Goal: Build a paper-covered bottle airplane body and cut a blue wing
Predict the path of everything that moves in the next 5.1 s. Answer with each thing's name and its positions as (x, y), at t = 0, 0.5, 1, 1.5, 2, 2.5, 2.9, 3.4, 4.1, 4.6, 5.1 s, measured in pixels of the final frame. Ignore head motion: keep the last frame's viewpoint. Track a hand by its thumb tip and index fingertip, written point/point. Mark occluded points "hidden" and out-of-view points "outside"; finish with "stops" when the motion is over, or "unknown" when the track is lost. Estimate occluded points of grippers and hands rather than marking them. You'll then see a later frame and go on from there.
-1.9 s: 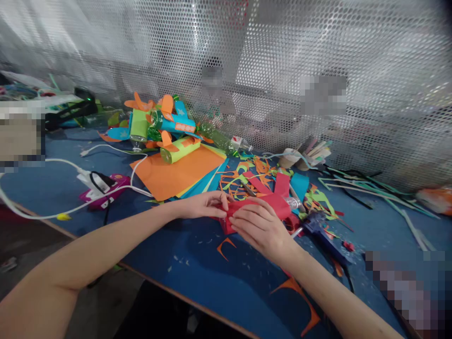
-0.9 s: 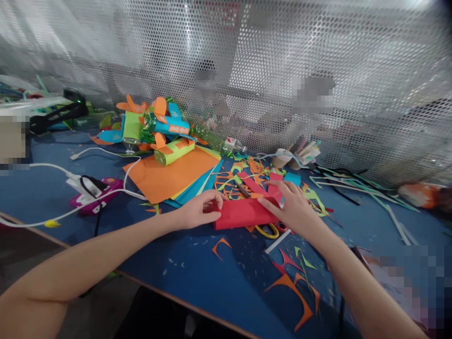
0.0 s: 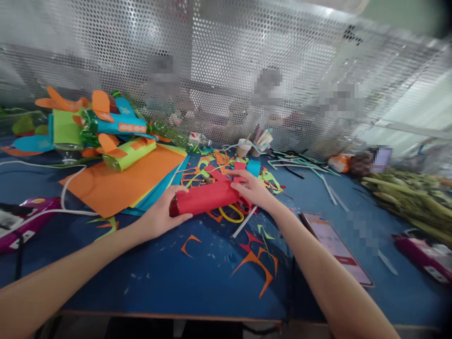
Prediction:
red paper-covered plastic bottle: (208, 197) (206, 171) (231, 173) (232, 175) (230, 174) (230, 175) (230, 174) (231, 176) (228, 179) (229, 178) (238, 172)
left hand: (190, 214)/(188, 193) (184, 180)/(186, 171) (219, 202)/(212, 173) (223, 205)/(217, 179) (220, 198)/(215, 174) (217, 204)/(215, 176) (215, 206)/(219, 180) (211, 204)/(223, 188) (220, 218)/(227, 192) (215, 214)/(230, 208) (221, 214)/(218, 183)
right hand: (233, 184)/(226, 174) (242, 166)/(226, 169) (229, 179)/(231, 170) (240, 172)/(242, 159) (221, 187)/(228, 171) (226, 181)/(227, 171) (229, 183)/(227, 176) (236, 179)/(225, 177) (235, 180)/(223, 179) (237, 179)/(223, 181) (237, 177)/(235, 170)

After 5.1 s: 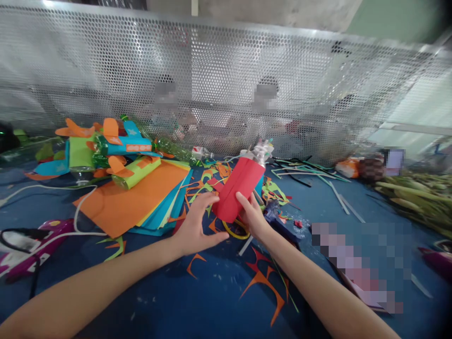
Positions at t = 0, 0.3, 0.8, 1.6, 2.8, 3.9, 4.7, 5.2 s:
red paper-covered plastic bottle: (239, 188) (234, 192) (200, 166) (195, 176) stops
blue paper strip: (260, 187) (260, 187) (260, 187) (260, 187) (254, 175) (218, 222) (212, 207) (214, 210)
left hand: (225, 232)/(221, 200) (220, 217)/(213, 186) (193, 183)/(182, 166) (185, 187)/(179, 166) (224, 228)/(230, 219) (220, 206)/(220, 200) (213, 204)/(212, 194) (211, 200)/(210, 195)
right hand: (239, 193)/(237, 185) (224, 206)/(225, 195) (247, 189)/(245, 185) (241, 201)/(236, 197) (259, 167)/(255, 165) (229, 211)/(226, 208) (225, 224)/(220, 224) (223, 223)/(223, 222)

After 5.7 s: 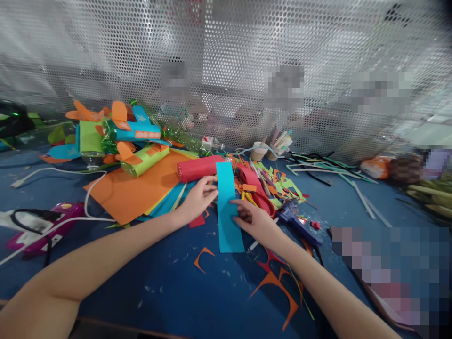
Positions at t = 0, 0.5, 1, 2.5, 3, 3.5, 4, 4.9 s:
blue paper strip: (228, 207) (229, 218) (231, 239) (223, 252) (223, 250) (223, 251) (224, 252) (241, 275)
pale pencil: hidden hidden (258, 172) (237, 204) (238, 206) (236, 208) (250, 196) (241, 213)
left hand: (219, 192)/(218, 182) (236, 222)/(238, 216) (238, 244)/(238, 236) (228, 213)/(232, 211) (231, 212)/(234, 210) (231, 214)/(230, 215) (224, 219)/(225, 219) (230, 265)/(243, 252)
right hand: (235, 218)/(229, 203) (248, 203)/(246, 202) (269, 186)/(264, 179) (240, 198)/(238, 205) (241, 198)/(240, 207) (240, 201)/(242, 207) (251, 195)/(251, 195) (236, 206)/(243, 212)

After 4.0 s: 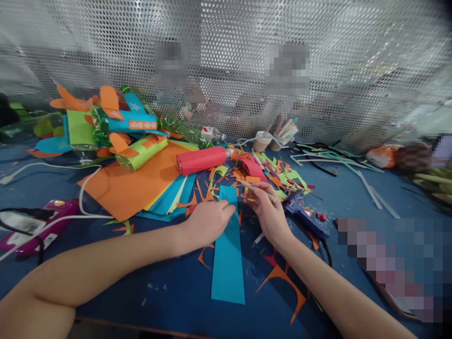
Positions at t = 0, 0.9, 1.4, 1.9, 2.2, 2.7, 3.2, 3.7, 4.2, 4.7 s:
blue paper strip: (228, 247) (247, 270) (246, 272) stops
pale pencil: (256, 189) (246, 207) (246, 211) (246, 214) (246, 214) (245, 214) (246, 211) (253, 208) (259, 208) (262, 208)
left hand: (227, 213)/(229, 213) (235, 260)/(248, 246) (232, 260)/(250, 245) (232, 260)/(250, 245) (232, 260)/(250, 245) (233, 259)/(250, 245) (231, 260)/(250, 245) stops
right hand: (257, 188)/(257, 187) (240, 200)/(248, 206) (242, 200)/(253, 210) (240, 203)/(252, 213) (241, 203)/(253, 212) (239, 204)/(251, 214) (242, 201)/(255, 211) (251, 203)/(260, 209) (256, 201)/(269, 209) (258, 199)/(271, 208)

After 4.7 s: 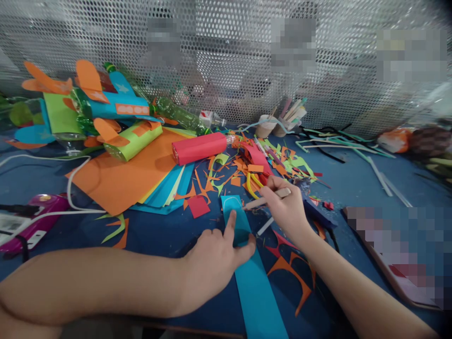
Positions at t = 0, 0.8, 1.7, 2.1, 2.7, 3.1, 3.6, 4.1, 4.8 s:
blue paper strip: (249, 268) (250, 268) (250, 268) (250, 269) (250, 270) (250, 269) (253, 271) (259, 202) (254, 240)
pale pencil: (266, 199) (248, 203) (250, 205) (266, 197) (265, 198) (266, 198) (263, 185) (265, 170) (260, 188)
left hand: (231, 254)/(253, 236) (233, 253)/(253, 238) (234, 254)/(253, 240) (233, 253)/(251, 238) (232, 252)/(252, 238) (232, 253)/(252, 238) (223, 240)/(258, 236) (240, 189)/(232, 190) (248, 234)/(232, 247)
right hand: (262, 189)/(277, 198) (243, 192)/(256, 200) (246, 193)/(258, 202) (265, 186)/(278, 196) (262, 188)/(275, 197) (262, 189)/(276, 197) (274, 172)/(274, 185) (283, 167)/(268, 167) (251, 194)/(251, 190)

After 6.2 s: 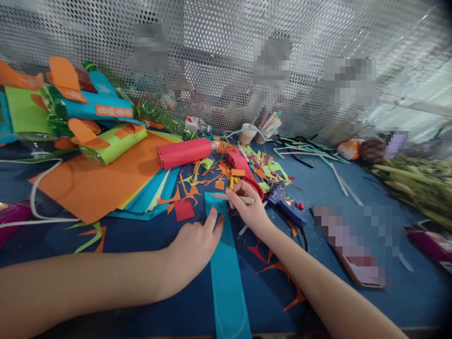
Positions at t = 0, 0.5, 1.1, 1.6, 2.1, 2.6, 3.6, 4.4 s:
pale pencil: (233, 198) (229, 201) (228, 202) (233, 199) (240, 198) (243, 199) (229, 202) (236, 200)
right hand: (228, 190)/(234, 198) (223, 195)/(231, 201) (222, 196)/(229, 202) (229, 192)/(237, 200) (238, 191)/(245, 199) (241, 193)/(248, 201) (224, 194)/(232, 199) (233, 190)/(242, 199)

